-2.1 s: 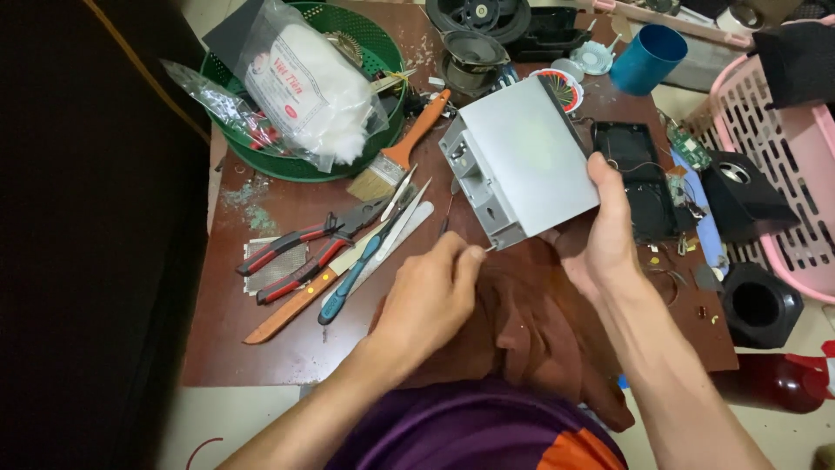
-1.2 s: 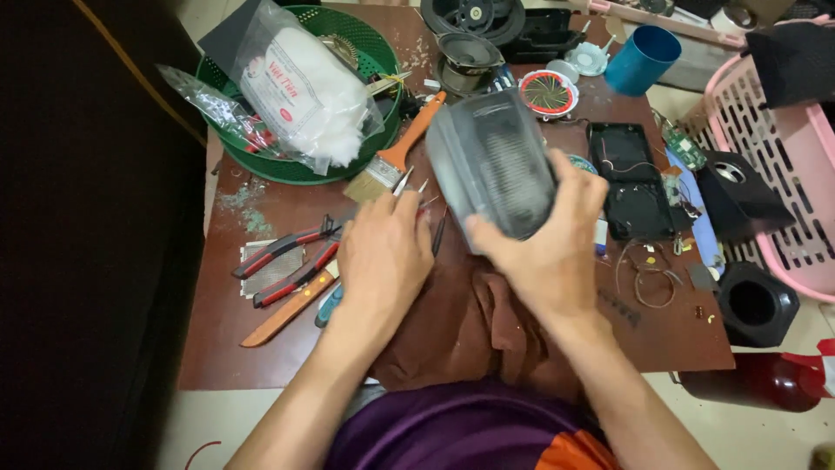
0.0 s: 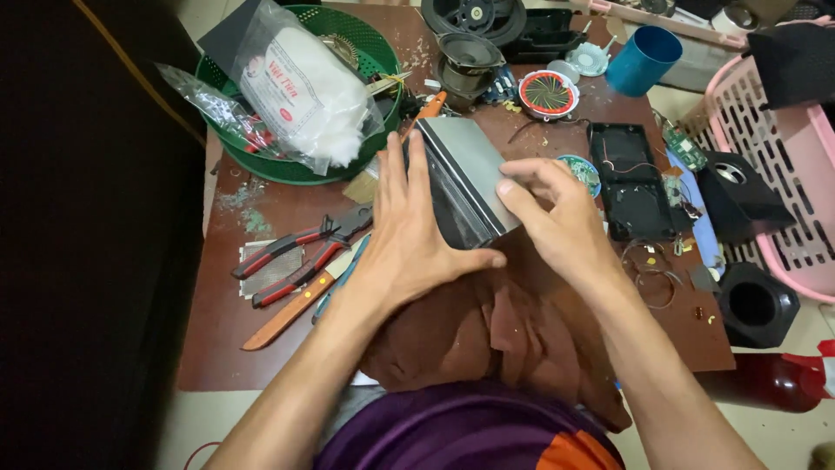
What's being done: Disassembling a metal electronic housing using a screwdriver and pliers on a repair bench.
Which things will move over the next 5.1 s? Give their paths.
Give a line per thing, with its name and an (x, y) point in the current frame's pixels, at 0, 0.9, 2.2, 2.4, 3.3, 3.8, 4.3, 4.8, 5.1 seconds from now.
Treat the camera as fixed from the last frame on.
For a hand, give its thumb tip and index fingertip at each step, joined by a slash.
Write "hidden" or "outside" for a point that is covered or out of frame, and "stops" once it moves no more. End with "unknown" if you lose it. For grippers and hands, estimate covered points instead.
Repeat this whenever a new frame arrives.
silver box-shaped speaker housing: (466, 180) (506, 174) (511, 208) (490, 198) (529, 201) (527, 204) (528, 202) (537, 200) (526, 204)
thin black tool: (438, 231) (438, 231) (438, 231) (438, 231) (438, 231) (438, 231) (435, 216) (397, 194) (381, 179)
left hand: (503, 265)/(412, 134) (518, 176)/(459, 197) (506, 148)/(449, 140) (480, 129)/(466, 153) (418, 264)/(389, 268) (426, 248)/(413, 247) (423, 234)/(432, 221) (397, 203)/(400, 197) (418, 249)/(397, 231)
right hand: (506, 187)/(499, 172) (530, 163)/(508, 166) (528, 214)/(525, 170) (560, 175)/(522, 161) (508, 219)/(592, 125) (506, 219)/(557, 137) (510, 217)/(559, 131) (526, 209)/(571, 128) (510, 223)/(558, 130)

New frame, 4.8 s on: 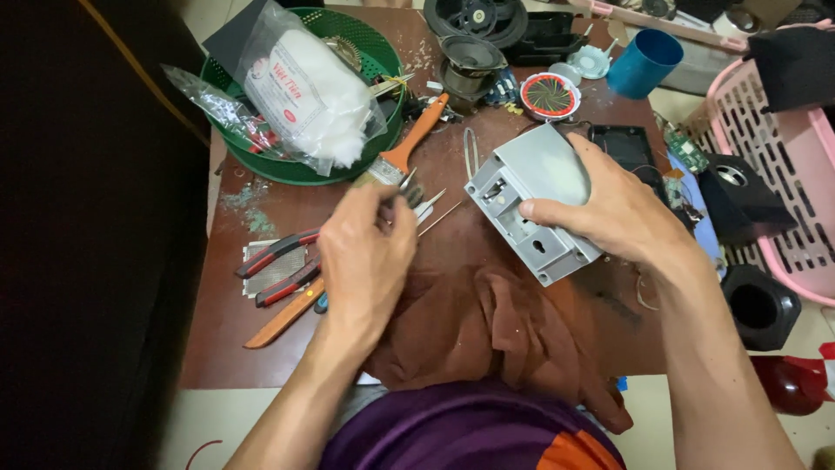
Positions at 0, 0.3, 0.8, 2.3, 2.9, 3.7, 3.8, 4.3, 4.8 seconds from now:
silver box-shaped speaker housing: (535, 202) (524, 206) (527, 206) (530, 207) (525, 208) (523, 211) (522, 210) (522, 209) (514, 217)
red-handled screwdriver: (423, 232) (412, 239) (403, 239) (451, 222) (446, 223) (442, 227) (442, 225) (442, 227) hidden
thin black tool: (397, 196) (380, 184) stops
left hand: (397, 205)/(399, 199) (417, 251)/(397, 233) (403, 250)/(397, 246) (439, 206)/(452, 230) (454, 226)/(438, 237) (445, 209)/(445, 230) (455, 221)/(444, 226) (432, 214)/(453, 245) (433, 229)/(434, 246)
right hand: (524, 211)/(569, 130) (508, 224)/(556, 133) (512, 221)/(556, 132) (521, 225)/(555, 131) (518, 229)/(532, 133) (508, 236)/(533, 132) (509, 237)/(529, 136) (508, 234)/(535, 132) (502, 221)/(531, 153)

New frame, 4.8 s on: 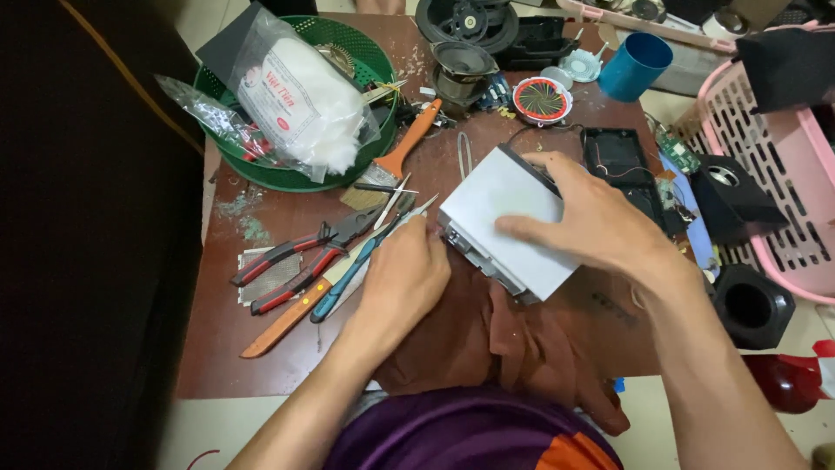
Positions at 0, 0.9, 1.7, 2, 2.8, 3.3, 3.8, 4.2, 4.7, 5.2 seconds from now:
silver box-shaped speaker housing: (510, 222) (511, 240) (496, 204) (506, 185) (491, 170) (489, 169) (488, 171) (484, 175) (480, 177) (489, 168)
red-handled screwdriver: hidden hidden hidden (398, 196) (446, 250) (438, 235) (439, 239) (441, 241) (439, 254) (452, 230)
left hand: (430, 235)/(432, 251) (495, 226)/(465, 211) (444, 171)/(416, 209) (392, 184)/(405, 210) (438, 243)/(454, 249) (426, 231)/(432, 241) (438, 249)/(440, 233) (441, 252)/(438, 236) (428, 244)/(436, 271) (449, 234)/(447, 243)
right hand: (498, 226)/(526, 158) (495, 182)/(489, 205) (552, 182)/(520, 194) (571, 165)/(529, 189) (543, 163)/(518, 176) (543, 159)/(515, 174) (542, 160)/(514, 178) (541, 156)/(511, 178) (532, 161)/(509, 183) (542, 157)/(515, 175)

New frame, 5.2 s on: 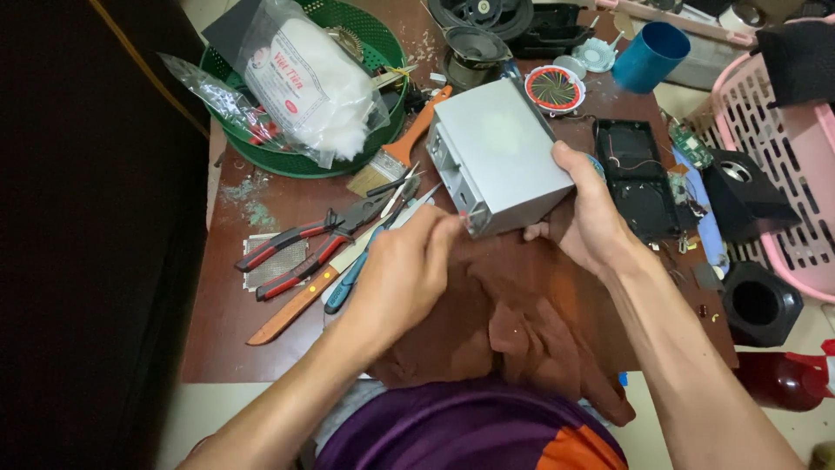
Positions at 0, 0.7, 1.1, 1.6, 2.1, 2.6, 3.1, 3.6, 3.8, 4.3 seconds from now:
silver box-shaped speaker housing: (498, 157) (478, 163) (472, 159) (479, 160) (473, 146) (484, 179) (495, 183) (482, 183) (472, 170) (526, 147)
red-handled screwdriver: (461, 219) (375, 203) (367, 199) (371, 203) (362, 202) (361, 207) (372, 206) (361, 209) (361, 210) (428, 157)
left hand: (458, 223)/(455, 232) (510, 156)/(446, 175) (481, 164)/(439, 182) (483, 177)/(438, 181) (477, 179)/(427, 176) (483, 219)/(432, 193) (493, 183)/(456, 179) (473, 185)/(445, 181) (456, 174)/(441, 181) (431, 179)/(406, 177)
right hand: (555, 146)/(525, 165) (512, 175)/(480, 185) (506, 181)/(477, 192) (513, 189)/(489, 181) (517, 189)/(499, 165) (495, 139)/(483, 140) (478, 124)/(473, 132) (477, 145)/(473, 149) (501, 172)/(494, 172) (576, 144)/(541, 150)

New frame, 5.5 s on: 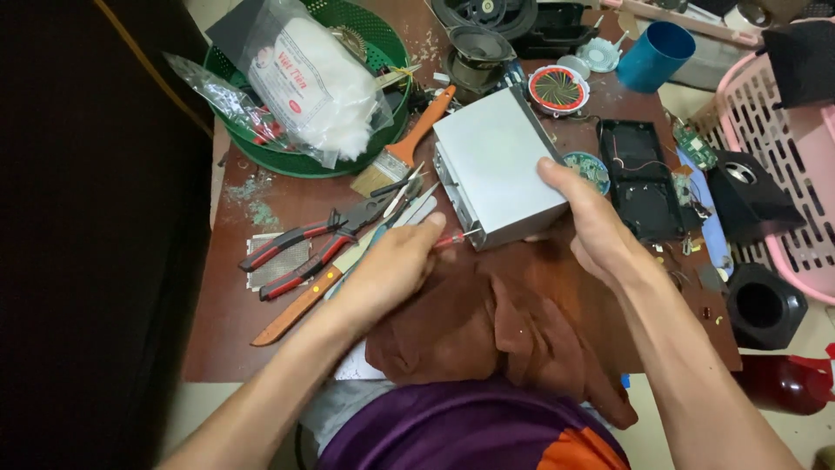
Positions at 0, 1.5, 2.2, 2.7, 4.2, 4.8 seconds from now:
silver box-shaped speaker housing: (500, 167) (514, 156) (511, 161) (518, 152) (512, 159) (512, 159)
red-handled screwdriver: (449, 240) (445, 230) (470, 245) (470, 232) (453, 235) (456, 237)
left hand: (439, 220)/(441, 257) (452, 227)/(455, 225) (472, 255)/(458, 254) (471, 226)/(464, 250) (463, 239)/(458, 242) (464, 241)/(459, 246)
right hand: (537, 160)/(535, 170) (563, 142)/(550, 154) (561, 144)/(540, 154) (571, 134)/(546, 147) (570, 143)/(541, 155) (570, 142)/(542, 154)

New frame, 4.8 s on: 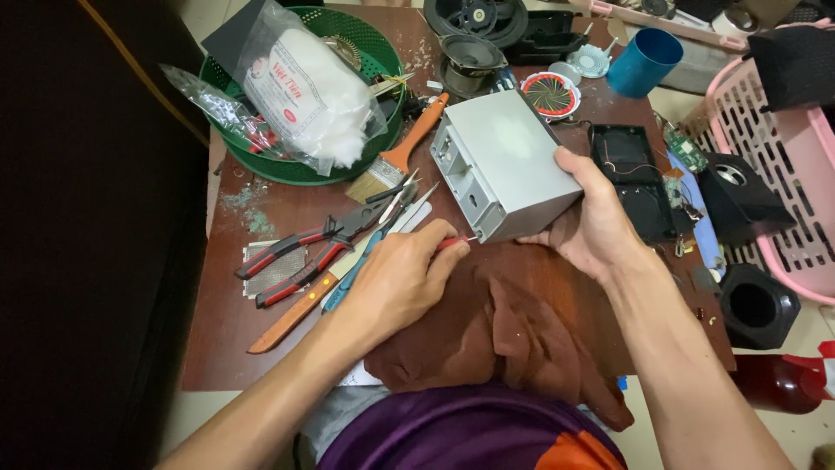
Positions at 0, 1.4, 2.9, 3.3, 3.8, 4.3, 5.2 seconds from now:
red-handled screwdriver: (450, 243) (438, 241) (442, 247) (441, 243) (426, 243) stops
left hand: (459, 247)/(453, 252) (441, 250)/(437, 231) (430, 234)/(428, 270) (428, 220)/(426, 265) (448, 241)/(428, 235) (434, 255)/(427, 233) (447, 237)/(434, 230)
right hand: (561, 149)/(535, 160) (549, 143)/(537, 158) (533, 145)/(534, 165) stops

